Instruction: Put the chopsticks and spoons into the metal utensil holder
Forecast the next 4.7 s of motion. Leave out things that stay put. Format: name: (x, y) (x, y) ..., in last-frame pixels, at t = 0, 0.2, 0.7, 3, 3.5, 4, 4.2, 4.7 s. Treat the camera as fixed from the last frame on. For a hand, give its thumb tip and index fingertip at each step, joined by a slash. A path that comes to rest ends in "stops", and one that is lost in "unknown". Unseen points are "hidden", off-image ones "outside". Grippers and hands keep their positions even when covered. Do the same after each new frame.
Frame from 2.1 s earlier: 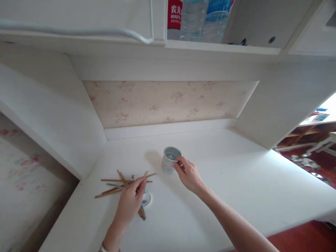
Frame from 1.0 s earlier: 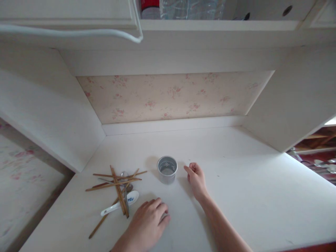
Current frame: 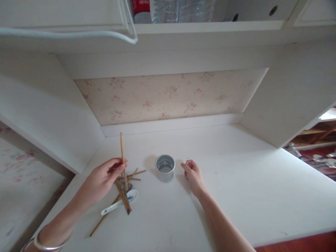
wooden chopstick: (124, 162) (144, 139) (163, 152) stops
wooden chopstick: (119, 178) (119, 178) (119, 178) (127, 171) (179, 141) (170, 149) (167, 153) (166, 152)
left hand: (124, 167)/(127, 164) (146, 144)/(145, 139) (165, 150)/(165, 150) unknown
right hand: (182, 163)/(187, 167) (182, 163)/(187, 167) (181, 163)/(186, 167) (116, 159)/(114, 158) (173, 142)/(174, 140) unknown

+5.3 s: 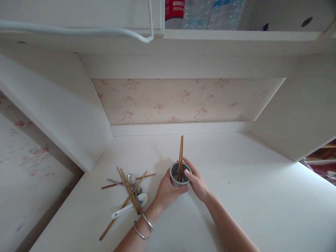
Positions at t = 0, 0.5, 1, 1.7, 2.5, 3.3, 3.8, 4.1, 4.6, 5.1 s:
metal utensil holder: (180, 175) (182, 176) (182, 177) (182, 176) (182, 176) (183, 177) (183, 178) stops
wooden chopstick: (131, 190) (131, 190) (132, 191) (133, 191) (129, 147) (157, 131) (168, 141) (174, 144) (177, 155) (180, 159)
left hand: (190, 187)/(181, 166) (175, 192)/(166, 169) unknown
right hand: (185, 168)/(182, 157) (185, 171)/(179, 165) stops

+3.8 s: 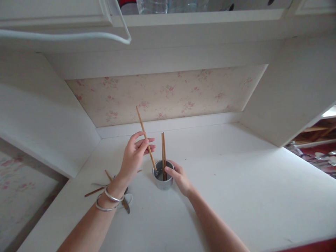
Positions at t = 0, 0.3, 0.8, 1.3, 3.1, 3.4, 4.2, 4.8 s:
wooden chopstick: (146, 139) (154, 142) (160, 152) (163, 156) hidden hidden hidden hidden
wooden chopstick: (111, 204) (111, 204) (111, 204) (111, 204) (111, 204) (111, 205) (104, 189) (102, 174)
left hand: (149, 140)/(146, 134) (158, 148)/(157, 142) (163, 156)/(165, 155) (166, 157)/(167, 156) (169, 190)/(158, 167) (169, 190)/(161, 167) (170, 189)/(161, 166) (167, 192)/(160, 167)
right hand: (165, 167)/(161, 164) (165, 167)/(161, 163) (165, 167)/(161, 163) (165, 168)/(160, 164) (112, 189)/(113, 193) (112, 200)/(114, 201) (100, 189)/(100, 189) (88, 180)/(90, 179)

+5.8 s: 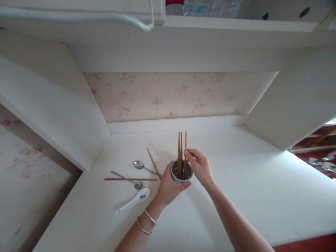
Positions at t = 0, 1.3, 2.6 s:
wooden chopstick: (154, 165) (157, 168) (179, 151)
left hand: (190, 183)/(181, 162) (160, 160)/(159, 156) (182, 150)/(180, 154)
right hand: (186, 152)/(183, 153) (187, 163)/(181, 161) (187, 165)/(181, 159)

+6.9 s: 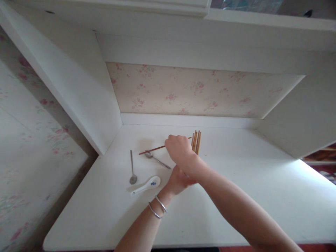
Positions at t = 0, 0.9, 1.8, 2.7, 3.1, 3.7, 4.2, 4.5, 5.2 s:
dark-ended wooden chopstick: (165, 146) (202, 151) (273, 131) (201, 153) stops
small metal spoon: (132, 168) (132, 168) (132, 168) (132, 168) (132, 168) (132, 168) (132, 168) (135, 168) (179, 143)
right hand: (171, 147)/(168, 146) (202, 155)/(200, 156) (256, 135)/(249, 130) (200, 158)/(200, 148) (200, 155)/(197, 150) (204, 171)/(194, 159) (204, 171)/(194, 160) (206, 171)/(195, 161) (209, 173)/(195, 160)

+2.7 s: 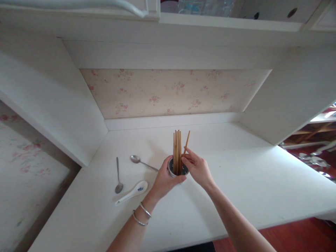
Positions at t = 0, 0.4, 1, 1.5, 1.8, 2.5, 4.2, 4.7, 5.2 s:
small metal spoon: (119, 176) (119, 176) (119, 176) (119, 176) (119, 176) (152, 146) (170, 159) stops
large metal spoon: (144, 164) (144, 164) (144, 164) (144, 164) (144, 164) (144, 164) (142, 161) (137, 156) (194, 151)
left hand: (186, 177)/(176, 156) (187, 177)/(176, 156) (187, 178)/(175, 156) (123, 176)/(133, 176) (118, 179)/(120, 185) (152, 142)/(148, 141) unknown
right hand: (183, 157)/(183, 147) (183, 154)/(180, 149) (185, 170)/(177, 159) (186, 170)/(178, 159) (187, 170)/(178, 160) (189, 172)/(178, 159) (142, 165)/(142, 163) (136, 161)/(134, 160) (191, 151)/(192, 154)

